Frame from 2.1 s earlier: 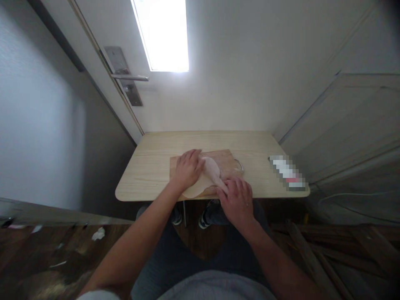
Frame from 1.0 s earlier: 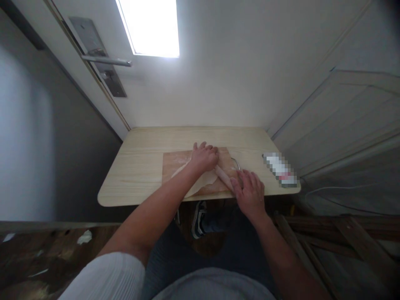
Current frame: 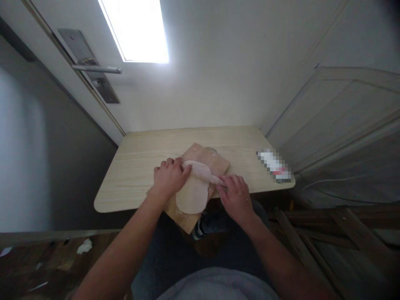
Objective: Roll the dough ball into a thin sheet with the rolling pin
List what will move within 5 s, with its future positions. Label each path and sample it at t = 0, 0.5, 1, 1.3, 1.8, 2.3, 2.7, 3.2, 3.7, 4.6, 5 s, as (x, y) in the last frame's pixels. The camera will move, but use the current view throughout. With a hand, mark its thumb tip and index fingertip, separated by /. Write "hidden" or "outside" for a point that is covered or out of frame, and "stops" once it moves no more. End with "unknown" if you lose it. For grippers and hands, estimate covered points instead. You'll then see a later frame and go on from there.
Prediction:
wooden rolling pin: (201, 172) (204, 171) (206, 164) (208, 164) (203, 172) (208, 167) (211, 164) (208, 169) (201, 174) (207, 164) (215, 159)
flattened dough sheet: (193, 188) (195, 190) (195, 189) (195, 188) (193, 190) (195, 189) (194, 190) (194, 189) (193, 190) (196, 191) (196, 175)
wooden cutting board with metal handle: (189, 185) (193, 187) (193, 187) (193, 187) (193, 187) (193, 187) (193, 187) (193, 187) (193, 187) (193, 188) (197, 172)
left hand: (189, 166)/(182, 161) (194, 158)/(195, 149) (199, 145)/(199, 142) (199, 144)/(199, 143) (194, 156)/(196, 151) (201, 148)/(202, 143) (206, 142)/(204, 142) (201, 148)/(202, 145) (190, 161)/(191, 154) (186, 168)/(184, 161) (192, 154)/(193, 149)
right hand: (218, 186)/(218, 178) (216, 174)/(220, 165) (220, 158)/(223, 151) (220, 160)/(223, 153) (210, 184)/(217, 171) (216, 170)/(221, 161) (221, 162)/(224, 154) (214, 175)/(219, 165) (206, 194)/(211, 177) (218, 176)/(218, 172) (223, 171)/(224, 168)

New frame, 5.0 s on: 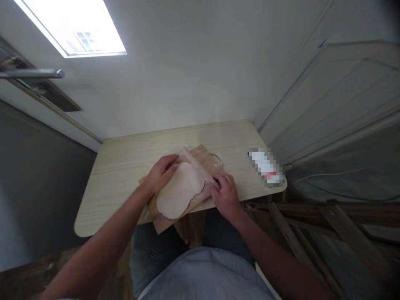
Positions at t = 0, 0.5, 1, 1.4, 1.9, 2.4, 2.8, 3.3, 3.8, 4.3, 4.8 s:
wooden rolling pin: (201, 168) (191, 173) (190, 170) (188, 164) (189, 161) (194, 169) (197, 178) (192, 174) (179, 164) (177, 163) (189, 172)
left hand: (175, 165)/(177, 157) (177, 162)/(177, 157) (177, 159)/(177, 151) (174, 150)/(176, 147) (174, 148)/(175, 146) (183, 166)/(180, 156) (192, 185)/(185, 169) (189, 179)/(180, 164) (177, 166)/(173, 156) (175, 164)/(171, 156) (189, 176)/(181, 162)
right hand: (209, 183)/(211, 177) (200, 178)/(200, 170) (198, 159)/(201, 150) (196, 151)/(198, 142) (194, 146)/(197, 139) (201, 158)/(203, 148) (207, 170)/(211, 156) (196, 158)/(200, 147) (181, 148)/(185, 138) (177, 146)/(181, 137) (192, 155)/(194, 146)

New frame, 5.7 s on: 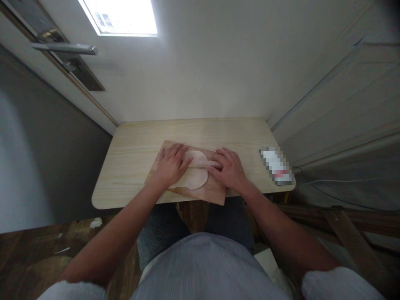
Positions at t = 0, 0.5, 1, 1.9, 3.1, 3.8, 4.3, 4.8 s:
wooden rolling pin: (199, 164) (203, 163) (197, 160) (197, 156) (199, 166) (201, 178) (200, 176) (198, 160)
flattened dough sheet: (186, 170) (184, 171) (183, 168) (182, 162) (179, 165) (179, 168) (179, 168) (180, 165)
left hand: (190, 158)/(189, 148) (196, 166)/(194, 157) (188, 171)/(180, 153) (186, 143)/(185, 136) (189, 158)/(186, 148) (189, 177)/(185, 162) (188, 176)/(185, 161) (187, 150)/(187, 141)
right hand: (208, 166)/(211, 158) (212, 168)/(214, 162) (211, 167)/(211, 159) (205, 147)/(208, 139) (208, 164)/(214, 155) (211, 186)/(219, 169) (212, 182)/(217, 167) (209, 152)/(212, 142)

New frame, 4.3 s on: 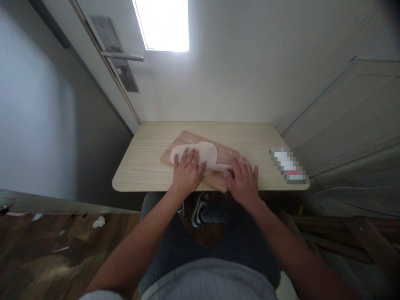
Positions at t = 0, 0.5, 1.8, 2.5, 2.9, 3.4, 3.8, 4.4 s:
wooden rolling pin: (214, 167) (211, 154) (213, 159) (213, 167) (214, 172) (213, 168) (215, 159) (214, 158)
left hand: (204, 164)/(200, 152) (202, 144)/(202, 137) (208, 147)/(206, 140) (208, 156)/(207, 147) (206, 165)/(205, 153) (208, 159)/(206, 149) (211, 145)/(210, 137) (213, 144)/(212, 143)
right hand: (225, 172)/(230, 160) (222, 147)/(225, 140) (219, 156)/(225, 149) (217, 171)/(226, 158) (215, 185)/(226, 168) (216, 177)/(226, 163) (221, 155)/(227, 147) (221, 153)/(227, 145)

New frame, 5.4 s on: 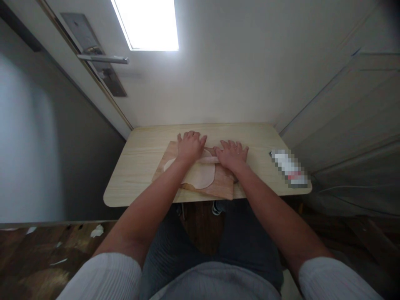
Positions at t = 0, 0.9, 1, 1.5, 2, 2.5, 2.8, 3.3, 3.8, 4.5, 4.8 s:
wooden rolling pin: (209, 160) (214, 162) (213, 160) (212, 153) (209, 151) (212, 153) (213, 157) (216, 163) (216, 167) stops
left hand: (205, 139)/(203, 139) (208, 153)/(203, 145) (208, 150)/(203, 142) (206, 142)/(206, 139) (204, 136)/(204, 137) (206, 142)/(206, 141) (208, 146)/(205, 141) (210, 157)/(206, 148) (210, 165)/(207, 153) (214, 169)/(207, 160) (214, 170)/(207, 161)
right hand: (217, 147)/(222, 142) (220, 159)/(228, 150) (220, 156)/(227, 147) (219, 144)/(224, 139) (216, 139)/(222, 135) (218, 145)/(223, 140) (219, 152)/(224, 145) (220, 163)/(227, 153) (220, 172)/(228, 159) stops

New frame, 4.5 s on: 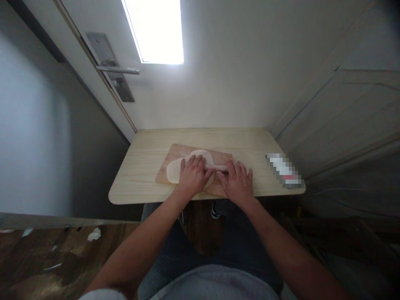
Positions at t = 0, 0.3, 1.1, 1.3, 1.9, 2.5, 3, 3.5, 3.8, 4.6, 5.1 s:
wooden rolling pin: (215, 167) (215, 167) (215, 168) (213, 162) (212, 160) (210, 170) (212, 174) (214, 178) (217, 176) (220, 172) (220, 172)
flattened dough sheet: (191, 169) (190, 169) (191, 169) (191, 169) (192, 170) (192, 165) stops
left hand: (214, 169)/(208, 161) (214, 170)/(207, 161) (211, 167)/(205, 156) (210, 156)/(204, 147) (211, 150)/(204, 152) (196, 164)/(190, 155) (189, 172)/(184, 159) (205, 160)/(204, 152) (208, 157)/(208, 150) (212, 156)/(213, 149) (212, 156)/(210, 149)
right hand: (220, 174)/(227, 162) (220, 174)/(227, 162) (221, 171)/(226, 160) (219, 160)/(223, 152) (217, 158)/(221, 152) (219, 180)/(220, 175) (223, 184)/(225, 182) (223, 188)/(224, 185) (224, 184)/(229, 178) (229, 175)/(232, 174) (230, 176)/(234, 170)

